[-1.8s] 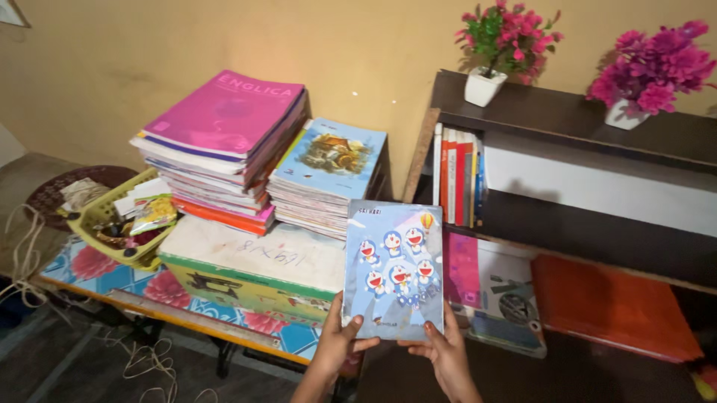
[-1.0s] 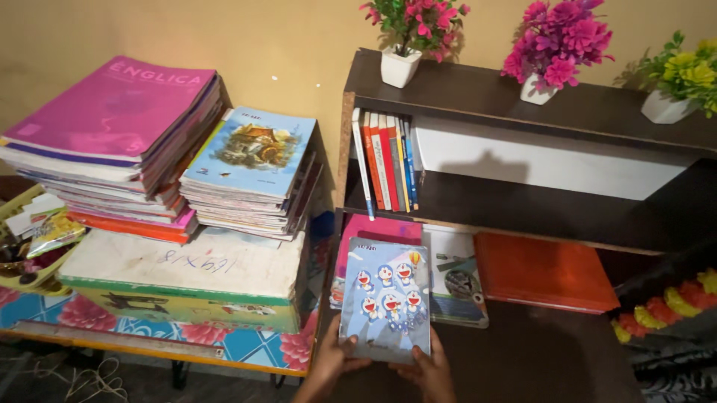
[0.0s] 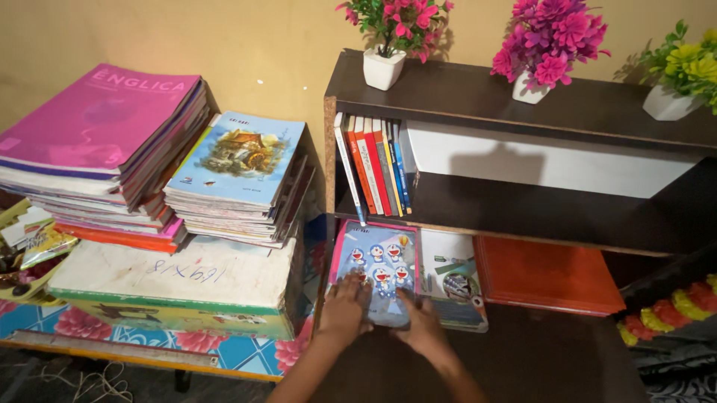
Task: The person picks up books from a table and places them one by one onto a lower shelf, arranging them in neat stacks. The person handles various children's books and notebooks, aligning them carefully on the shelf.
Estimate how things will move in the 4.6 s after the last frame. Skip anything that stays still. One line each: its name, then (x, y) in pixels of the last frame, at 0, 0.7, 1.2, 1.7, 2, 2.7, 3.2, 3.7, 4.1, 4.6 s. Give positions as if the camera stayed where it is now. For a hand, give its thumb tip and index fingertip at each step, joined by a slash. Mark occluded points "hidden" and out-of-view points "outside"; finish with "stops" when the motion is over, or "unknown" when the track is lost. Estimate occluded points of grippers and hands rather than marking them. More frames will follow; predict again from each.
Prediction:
blue Doraemon notebook: (376, 272) (377, 260) (376, 251) (376, 246) (375, 250) (378, 252) (375, 250) (376, 247) (386, 259) (452, 281)
left hand: (366, 330)/(364, 286) (367, 305)/(366, 264) (366, 294)/(367, 253) (370, 281)/(366, 252) (365, 278)/(364, 250) (369, 318)/(363, 280) (370, 323)/(362, 280) (359, 341)/(345, 301) (363, 313)/(345, 284) (424, 326)/(416, 300)
right hand: (389, 334)/(397, 288) (392, 312)/(396, 272) (386, 299)/(393, 258) (385, 293)/(396, 258) (384, 287)/(396, 253) (386, 293)/(390, 271) (393, 294)/(391, 269) (390, 295)/(393, 268) (405, 301)/(399, 286) (463, 328)/(459, 314)

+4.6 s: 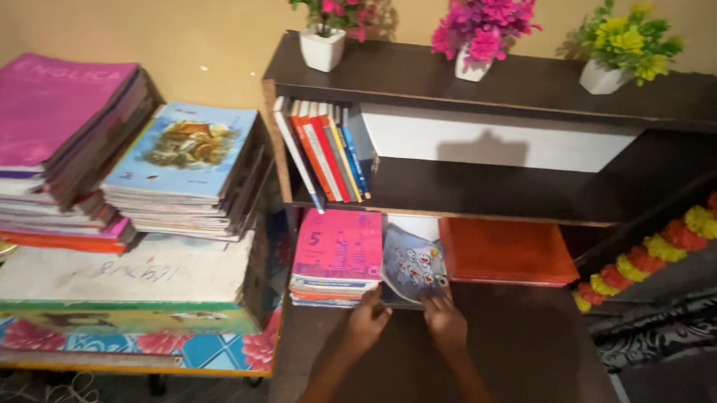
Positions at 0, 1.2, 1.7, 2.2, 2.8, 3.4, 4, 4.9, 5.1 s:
blue Doraemon notebook: (414, 264) (416, 258) (414, 246) stops
light blue watermill notebook: (185, 148) (185, 148) (185, 148) (185, 148) (180, 146) (177, 171) (201, 192) (409, 284) (433, 292)
left hand: (388, 310)/(380, 286) (404, 324)/(391, 294) (353, 301)/(349, 279) (197, 218)/(182, 175) (164, 206)/(166, 179) (92, 217)/(78, 201) (151, 250)/(146, 226) (364, 327)/(360, 304) (397, 331)/(394, 311)
right hand: (425, 308)/(421, 296) (435, 318)/(430, 285) (412, 308)/(409, 295) (267, 244)/(253, 225) (216, 196)/(203, 180) (224, 212)/(205, 206) (245, 229)/(262, 203) (426, 331)/(435, 314) (460, 335)/(467, 318)

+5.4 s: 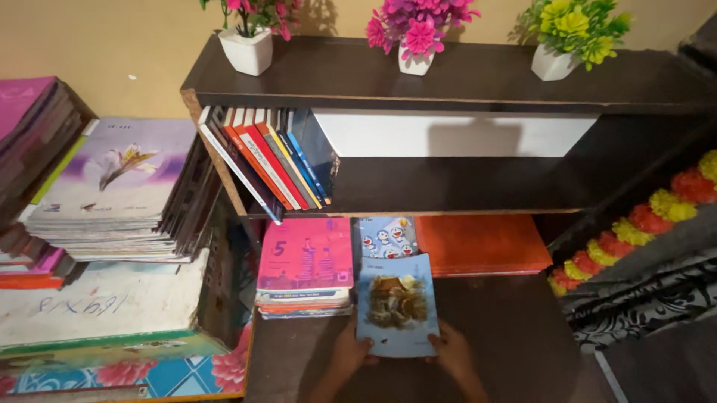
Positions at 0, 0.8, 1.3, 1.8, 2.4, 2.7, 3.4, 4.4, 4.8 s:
light blue watermill notebook: (395, 305) (389, 275) (388, 267) (387, 261) (387, 259) (387, 259) (387, 257) stops
left hand: (370, 341)/(357, 308) (365, 325)/(364, 293) (363, 310)/(360, 284) (371, 304)/(358, 279) (379, 289)/(360, 270) (375, 294)/(358, 270) (393, 337)/(384, 299) (324, 328)/(308, 293) (183, 271)/(133, 242)
right hand: (427, 331)/(431, 313) (415, 324)/(414, 296) (414, 311)/(412, 285) (411, 305)/(410, 278) (410, 295)/(409, 278) (411, 288)/(409, 273) (395, 322)/(403, 289) (350, 318)/(376, 283) (280, 307)/(300, 260)

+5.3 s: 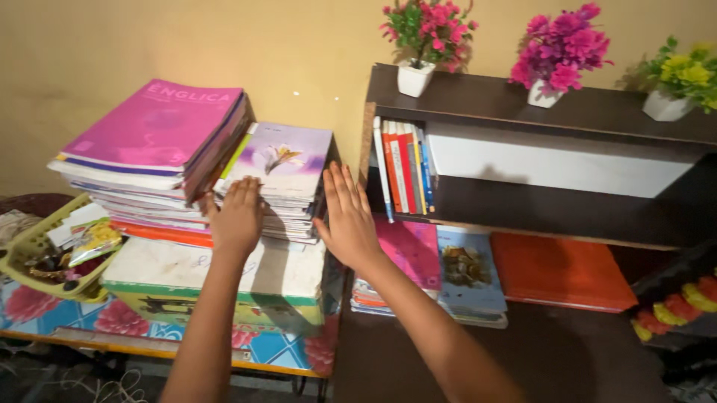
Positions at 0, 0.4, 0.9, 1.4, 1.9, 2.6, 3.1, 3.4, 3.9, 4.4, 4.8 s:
lilac lily notebook: (280, 159) (280, 159) (280, 172) (282, 209) (292, 247) (380, 299) (472, 333) (484, 328) (480, 314) (472, 298) (471, 289)
left hand: (262, 204)/(253, 177) (253, 202)/(256, 183) (255, 214)/(257, 201) (266, 273)/(268, 255) (275, 300)/(236, 275) (353, 346)/(337, 312) (444, 365)/(432, 327) (459, 354)/(451, 325) (465, 352)/(449, 303) (458, 351)/(449, 308) (450, 340)/(443, 299)
right hand: (314, 221)/(328, 171) (306, 214)/(302, 179) (320, 220)/(306, 199) (321, 255)/(325, 220) (332, 287)/(347, 247) (416, 348)/(428, 317) (490, 387)/(509, 365) (507, 374)/(518, 351) (494, 357)/(512, 325) (493, 351)/(500, 314) (494, 341)/(497, 303)

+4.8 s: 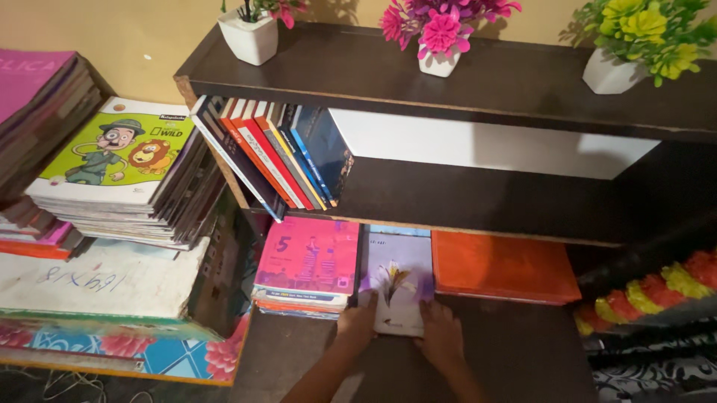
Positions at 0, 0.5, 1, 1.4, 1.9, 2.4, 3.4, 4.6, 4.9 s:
lilac lily notebook: (397, 283) (397, 272) (398, 263) (399, 262) (399, 253) stops
green explorer and lion notebook: (114, 150) (114, 150) (114, 150) (114, 150) (114, 150) (114, 150) (114, 150) (95, 171) (109, 192)
left hand: (375, 335)/(372, 291) (371, 309)/(372, 280) (378, 294)/(372, 266) (377, 291)/(375, 265) (376, 334)/(376, 312) (339, 340)/(347, 303) (120, 233)/(99, 185) (104, 266)/(90, 245) (71, 242)/(106, 233)
right hand: (415, 340)/(422, 299) (416, 321)/(422, 287) (412, 314)/(422, 276) (415, 311)/(422, 274) (411, 344)/(415, 312) (394, 332)/(395, 312) (142, 218)/(126, 180) (137, 223)/(123, 213) (147, 246)/(128, 239)

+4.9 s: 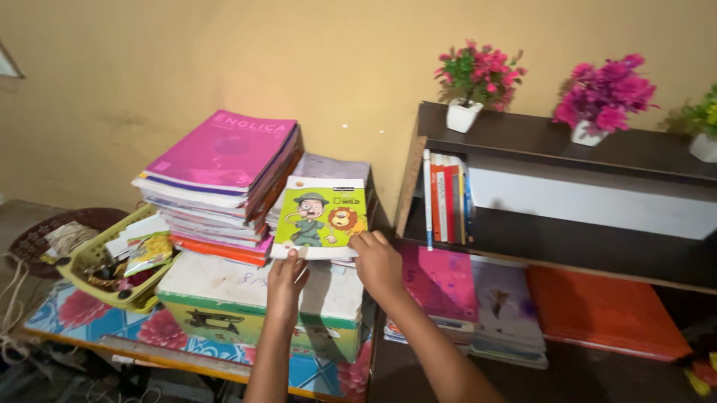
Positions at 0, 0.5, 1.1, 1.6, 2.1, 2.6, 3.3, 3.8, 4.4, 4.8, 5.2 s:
green explorer and lion notebook: (322, 217) (340, 229) (372, 230) (402, 276) (499, 334) (521, 358) (512, 333) (507, 314) (505, 299) stops
left hand: (290, 252)/(298, 251) (316, 259)/(318, 247) (356, 277)/(350, 257) (395, 343)/(389, 321) (478, 382)/(468, 364) (498, 391)/(490, 378) (492, 384)/(497, 354) (485, 351)/(485, 335) (485, 332)/(488, 314) (463, 385)/(462, 371) (390, 319)/(373, 310)
right hand: (360, 255)/(352, 248) (370, 273)/(377, 259) (437, 279)/(448, 252) (483, 315)/(490, 288) (532, 369)/(538, 353) (544, 389)/(549, 380) (511, 370)/(533, 344) (515, 369)/(524, 329) (513, 352)/(517, 314) (499, 377)/(514, 352) (495, 344)/(494, 337)

